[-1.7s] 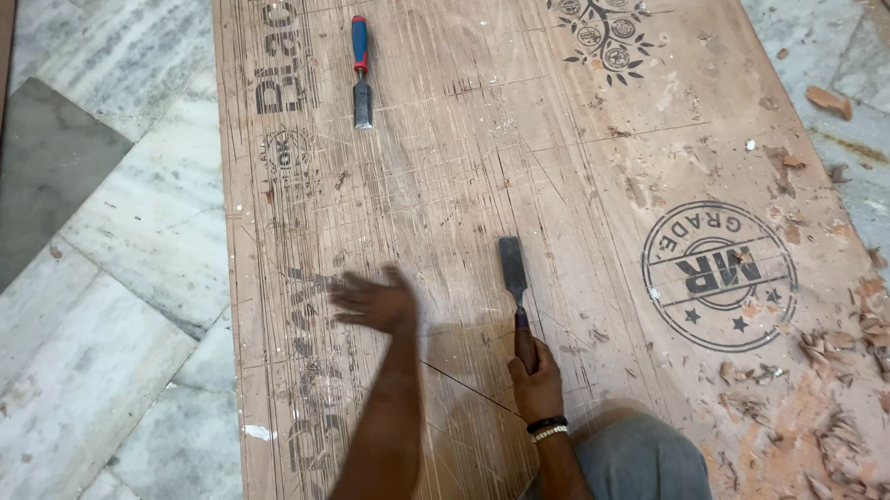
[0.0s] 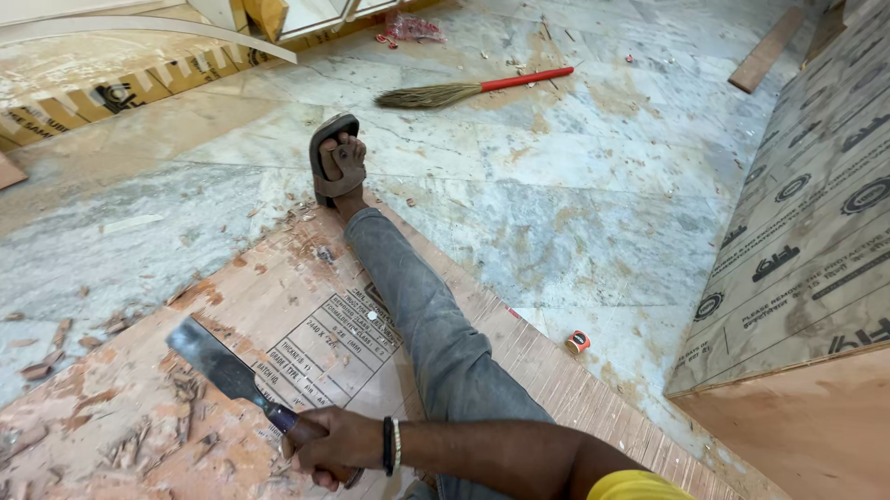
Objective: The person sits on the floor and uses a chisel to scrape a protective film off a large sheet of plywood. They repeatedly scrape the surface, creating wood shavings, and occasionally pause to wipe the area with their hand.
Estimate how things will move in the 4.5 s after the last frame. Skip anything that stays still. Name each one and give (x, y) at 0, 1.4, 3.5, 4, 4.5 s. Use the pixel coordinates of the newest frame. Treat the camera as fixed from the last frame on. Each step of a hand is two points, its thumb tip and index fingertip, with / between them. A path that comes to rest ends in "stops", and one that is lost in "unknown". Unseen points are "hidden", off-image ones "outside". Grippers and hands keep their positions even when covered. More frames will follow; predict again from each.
wide chisel with dark brown wooden handle: (264, 404) (245, 455) (261, 474) (260, 476) (266, 450)
left hand: (179, 442)/(180, 441) (210, 417)/(233, 414) (211, 427)/(235, 422) (208, 438)/(230, 434) (219, 431)/(237, 414)
right hand: (302, 467)/(294, 460) (781, 27)/outside (602, 88)/(556, 68) (324, 431)/(312, 409) (318, 491)/(305, 465)

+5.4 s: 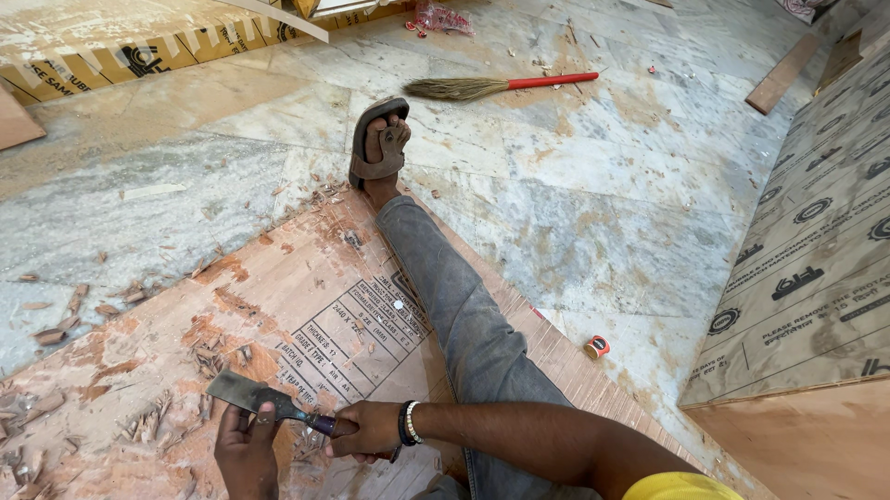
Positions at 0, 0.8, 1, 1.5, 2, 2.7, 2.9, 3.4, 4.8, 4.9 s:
wide chisel with dark brown wooden handle: (298, 414) (298, 424) (295, 424) (292, 432) (317, 440) (365, 445) (372, 456) (350, 460) (334, 476) (335, 477)
left hand: (268, 405)/(261, 392) (229, 404)/(234, 394) (229, 404)/(232, 394) (222, 410)/(224, 400) (241, 401)/(253, 393) (314, 402)/(324, 422) (330, 414)/(331, 439) (294, 420)/(301, 425) (256, 426)/(264, 412) (257, 427)/(265, 413)
right hand: (328, 452)/(346, 449) (336, 465)/(348, 448) (335, 464)/(347, 450) (336, 467)/(350, 451) (354, 479)/(365, 467) (409, 494)/(385, 445) outside/(393, 458) outside/(378, 460) outside outside

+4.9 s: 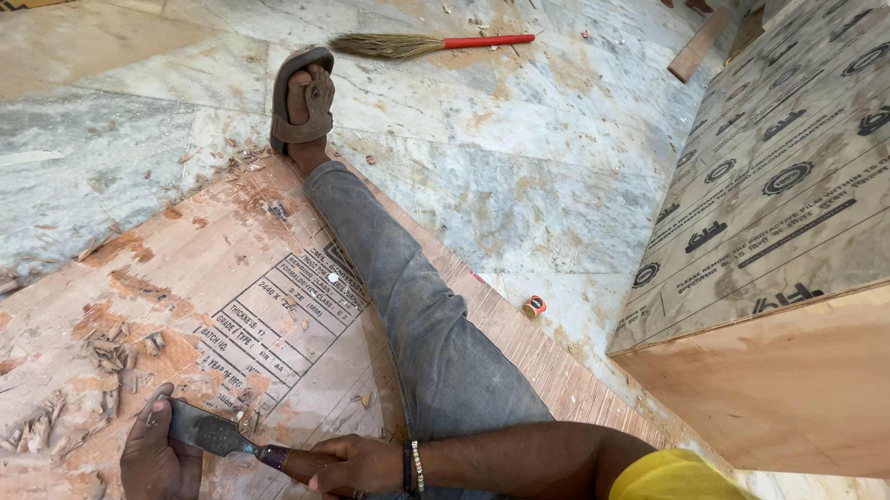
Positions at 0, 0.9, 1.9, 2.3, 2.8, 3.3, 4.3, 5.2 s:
wide chisel with dark brown wooden handle: (250, 447) (247, 446) (257, 424) (260, 418) (269, 414) (261, 430) outside outside
left hand: (157, 403)/(167, 388) (149, 407)/(160, 394) (193, 400)/(203, 397) (208, 393)/(222, 390) (215, 398)/(234, 382) outside outside outside
right hand: (314, 480)/(305, 473) (315, 474)/(306, 474) (314, 457)/(305, 453) (317, 462)/(311, 436) (317, 463)/(310, 430) (318, 475)/(300, 433) outside outside

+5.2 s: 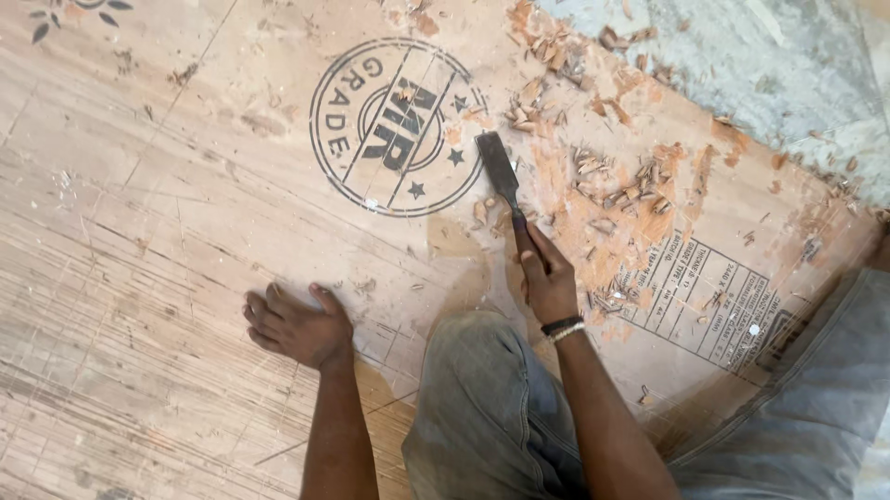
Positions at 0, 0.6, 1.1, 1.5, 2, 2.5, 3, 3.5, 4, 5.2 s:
wide chisel with dark brown wooden handle: (515, 207) (499, 143) (482, 99) (496, 142) (508, 170) (510, 164) (494, 140) (490, 155) (491, 167) (520, 155)
right hand: (525, 241)/(528, 215) (511, 188)/(515, 165) (496, 152)/(499, 130) (512, 180)/(514, 156) (531, 204)/(530, 179) (535, 200)/(535, 177) (511, 177)/(513, 158) (503, 183)/(507, 163) (502, 194)/(508, 175) (531, 186)/(536, 167)

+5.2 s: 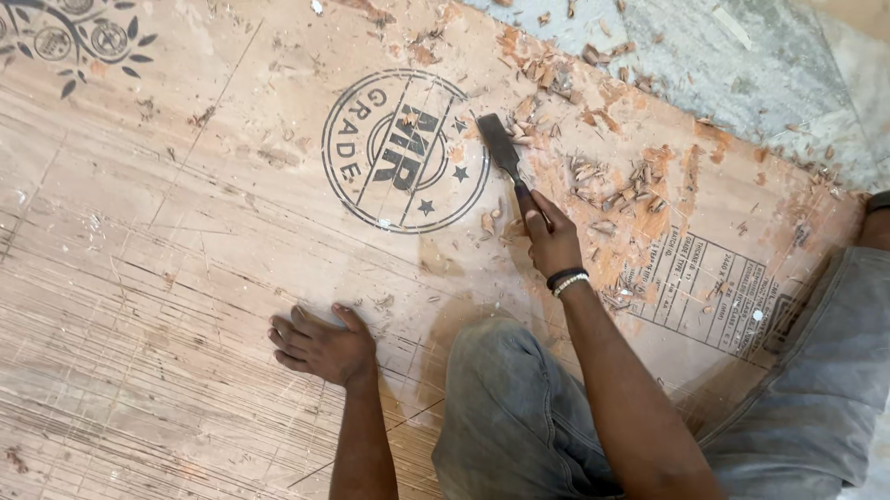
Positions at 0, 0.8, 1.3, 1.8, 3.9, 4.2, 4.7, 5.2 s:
wide chisel with dark brown wooden handle: (516, 178) (512, 181) (514, 184) (497, 169) (770, 335) (729, 337) (629, 328) (658, 333)
right hand: (529, 206)/(532, 187) (534, 216)/(534, 199) (528, 213)/(530, 195) (511, 189)/(511, 171) (732, 385)/(722, 359) (695, 378)/(688, 368) (650, 394)/(649, 372) (687, 381)/(645, 386)

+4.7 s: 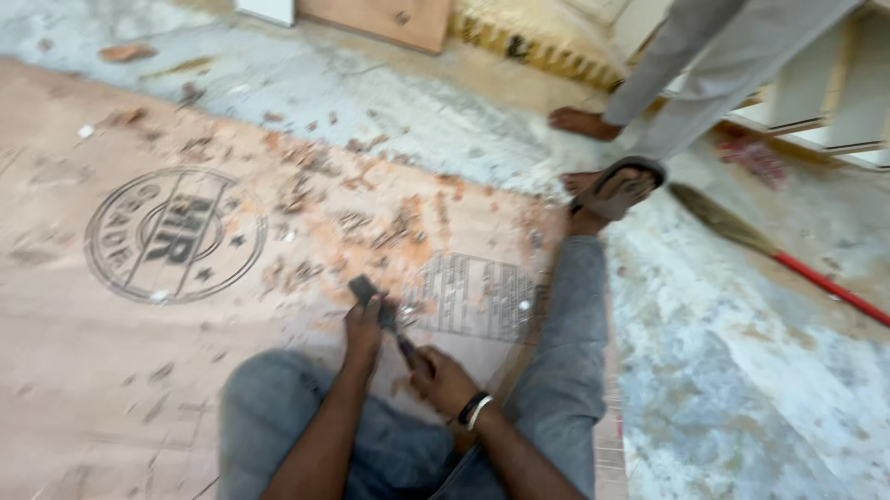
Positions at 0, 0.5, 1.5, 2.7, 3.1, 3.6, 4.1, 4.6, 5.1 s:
wide chisel with dark brown wooden handle: (398, 335) (399, 323) (406, 335) (419, 329) (394, 315) (285, 312) (294, 314) (275, 304) (275, 302)
left hand: (376, 301)/(387, 301) (370, 284)/(373, 272) (377, 282)/(371, 264) (374, 276)/(376, 274) (233, 329)/(242, 324) (84, 382)/(20, 401) (81, 381)/(21, 402) stops
right hand: (413, 379)/(414, 363) (418, 349)/(400, 370) (414, 366)/(417, 378) (426, 358)/(423, 365) (417, 343)/(402, 343) (321, 342)/(310, 316) (320, 337)/(313, 319) (295, 319)/(288, 301) (308, 324)/(302, 306)

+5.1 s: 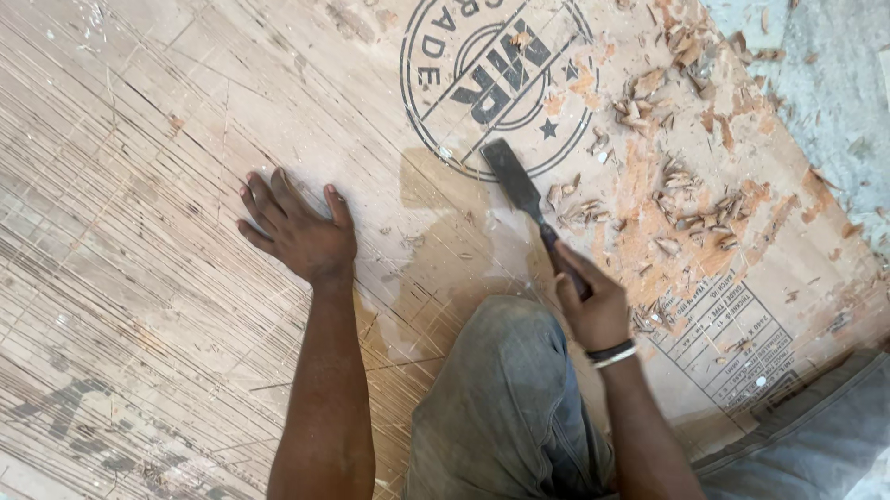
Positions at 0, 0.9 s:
wide chisel with dark brown wooden handle: (541, 222) (494, 177)
right hand: (562, 281)/(566, 250) (509, 227)/(509, 194)

